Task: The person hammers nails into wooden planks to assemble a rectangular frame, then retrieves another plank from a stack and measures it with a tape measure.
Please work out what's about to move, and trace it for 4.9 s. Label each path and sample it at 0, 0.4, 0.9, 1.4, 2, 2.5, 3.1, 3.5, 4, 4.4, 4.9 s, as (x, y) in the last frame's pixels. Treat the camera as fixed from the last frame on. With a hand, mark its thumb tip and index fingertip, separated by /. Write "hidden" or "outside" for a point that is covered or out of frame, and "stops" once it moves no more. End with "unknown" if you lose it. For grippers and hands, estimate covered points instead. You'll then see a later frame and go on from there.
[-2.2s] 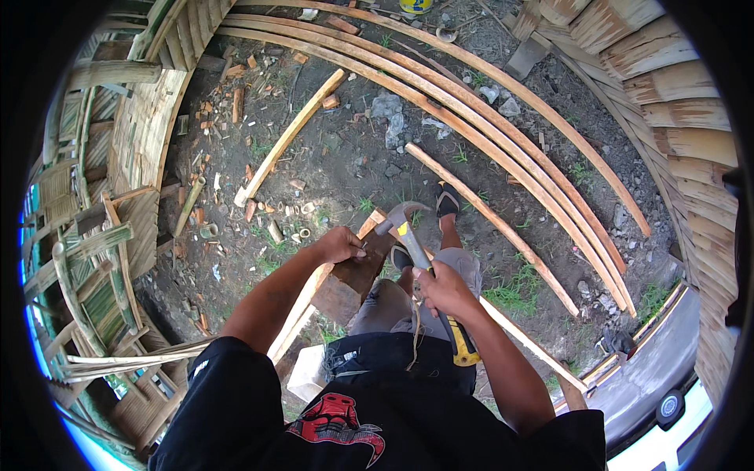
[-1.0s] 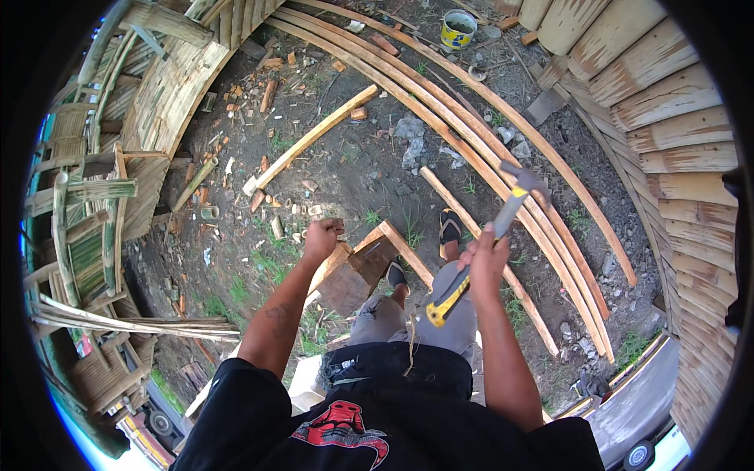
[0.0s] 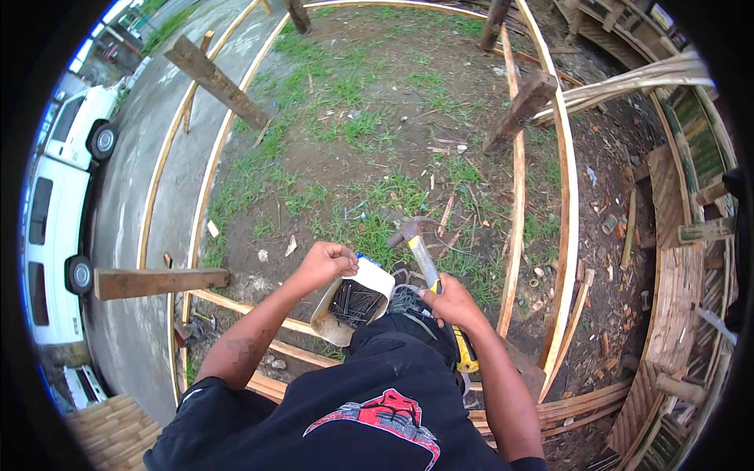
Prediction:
claw hammer with yellow and black handle: (436, 288) (361, 217) (380, 116) (404, 24) outside outside outside outside stops
metal nail: hidden hidden (337, 136) (372, 35) outside outside outside stops
left hand: (350, 262)/(356, 262) (348, 277)/(345, 270) (342, 140)/(337, 134) (374, 32)/(376, 37) outside outside outside stops
right hand: (422, 293)/(430, 292) (352, 225)/(365, 223) (371, 122)/(376, 124) (396, 27)/(401, 28) outside outside outside outside stops

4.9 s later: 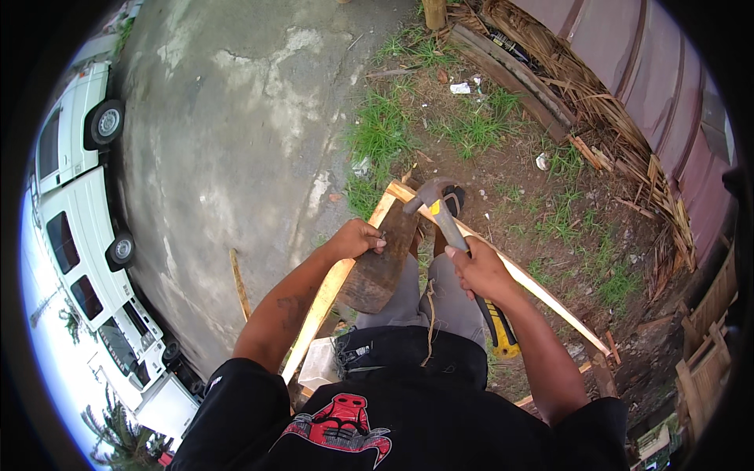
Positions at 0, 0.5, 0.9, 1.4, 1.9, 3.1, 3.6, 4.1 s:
claw hammer with yellow and black handle: (464, 259) (490, 250) (452, 280) (457, 290) (422, 74) hidden hidden hidden
left hand: (382, 242)/(381, 247) (383, 241)/(384, 244) (354, 215)/(359, 214) (354, 205)/(357, 206) (364, 74)/(340, 26) (218, 87)/(234, 84) (124, 118)/(110, 126) (134, 230)/(137, 235)
right hand: (449, 250)/(460, 258) (477, 235)/(480, 241) (435, 263)/(441, 270) (440, 281)/(447, 284) (420, 151)/(419, 41) (226, 81)/(231, 87) (121, 125)/(127, 140) (121, 235)/(124, 235)

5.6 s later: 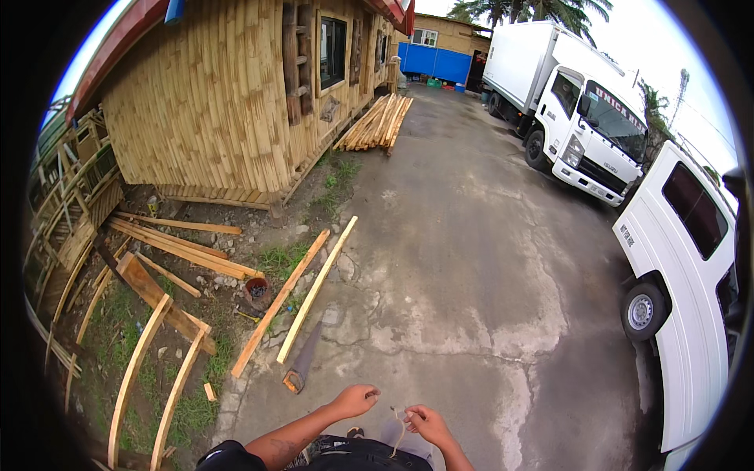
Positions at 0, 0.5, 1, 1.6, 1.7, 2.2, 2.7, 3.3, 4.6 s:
long wooden plank: hidden hidden (397, 119) (397, 119) (397, 119) (397, 119) (393, 130) stops
left hand: (375, 399)/(376, 394) (399, 249)/(398, 252) (398, 164)/(398, 167) (392, 129)/(392, 131) (386, 126)/(387, 128) (383, 126)/(383, 128) (389, 154)/(386, 157) (391, 148)/(391, 150) (386, 145)/(385, 147)
right hand: (409, 414)/(406, 412) (431, 253)/(430, 257) (404, 169)/(403, 173) (394, 130)/(393, 132) (389, 127)/(388, 130) (388, 130)/(387, 131) (389, 139)/(391, 140) (385, 130)/(388, 130) (383, 137)/(385, 139)

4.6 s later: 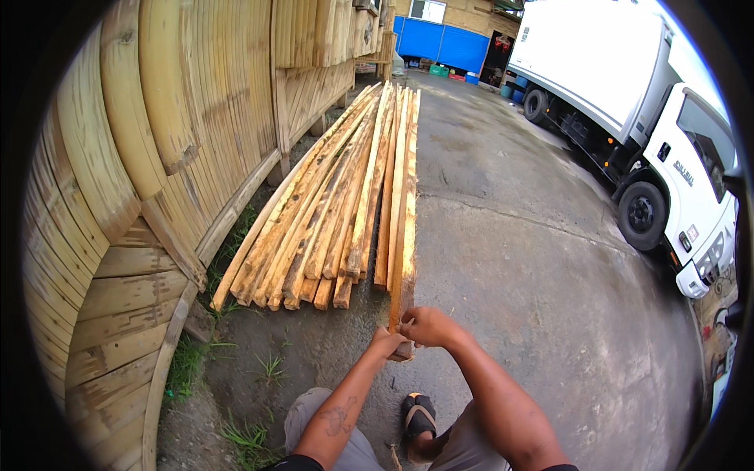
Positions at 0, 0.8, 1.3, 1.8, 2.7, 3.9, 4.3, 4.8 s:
long wooden plank: (409, 218) (417, 224) (409, 223) (365, 209) (367, 223) (393, 228) stops
left hand: (411, 335)/(406, 333) (414, 325)/(428, 331) (415, 322)/(414, 329) (319, 287)/(342, 306) (325, 293)/(352, 316) (365, 324)/(375, 337) (366, 321)/(378, 334) (378, 325)/(369, 344)
right hand: (401, 328)/(408, 322) (405, 337)/(411, 331) (420, 310)/(432, 309) (342, 289)/(350, 304) (347, 284)/(352, 308) (362, 315)/(373, 336) (364, 312)/(377, 333) (368, 316)/(374, 329)

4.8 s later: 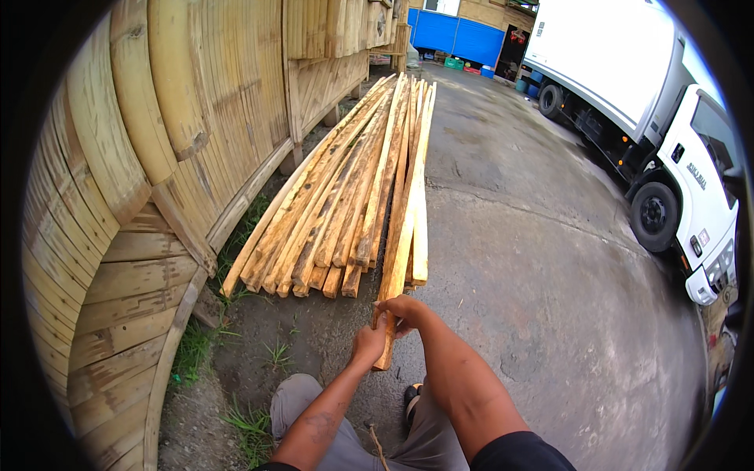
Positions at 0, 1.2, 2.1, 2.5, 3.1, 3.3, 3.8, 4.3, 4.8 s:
left hand: (384, 313)/(375, 333) (386, 315)/(383, 333) (386, 315)/(385, 335) (389, 316)/(391, 335) (395, 318)/(393, 333) (394, 318)/(396, 333) (393, 317)/(395, 335) (392, 317)/(394, 336) (397, 323)/(392, 331)

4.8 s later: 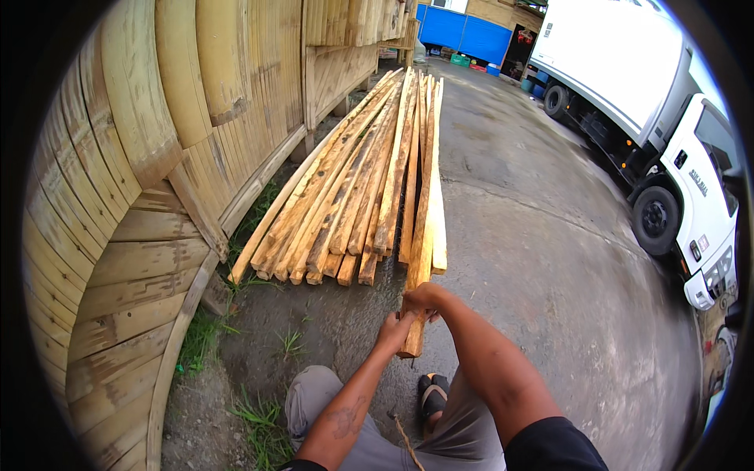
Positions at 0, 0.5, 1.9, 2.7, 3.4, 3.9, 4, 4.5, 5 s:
long wooden plank: (425, 212) (432, 210) (437, 214) (438, 216) (441, 199) (506, 133) (518, 125) (589, 183) (667, 436)
left hand: (418, 310)/(410, 319) (418, 319)/(424, 322) (428, 323)/(431, 328) (419, 304)/(433, 314) (414, 313)/(427, 323) (512, 296)/(536, 326) (508, 244)/(483, 297) (625, 389)/(583, 399) unknown
right hand: (399, 292)/(412, 306) (402, 288)/(414, 300) (414, 292)/(419, 304) (407, 283)/(421, 298) (405, 276)/(412, 290) (510, 262)/(505, 271) (538, 274)/(532, 282) unknown

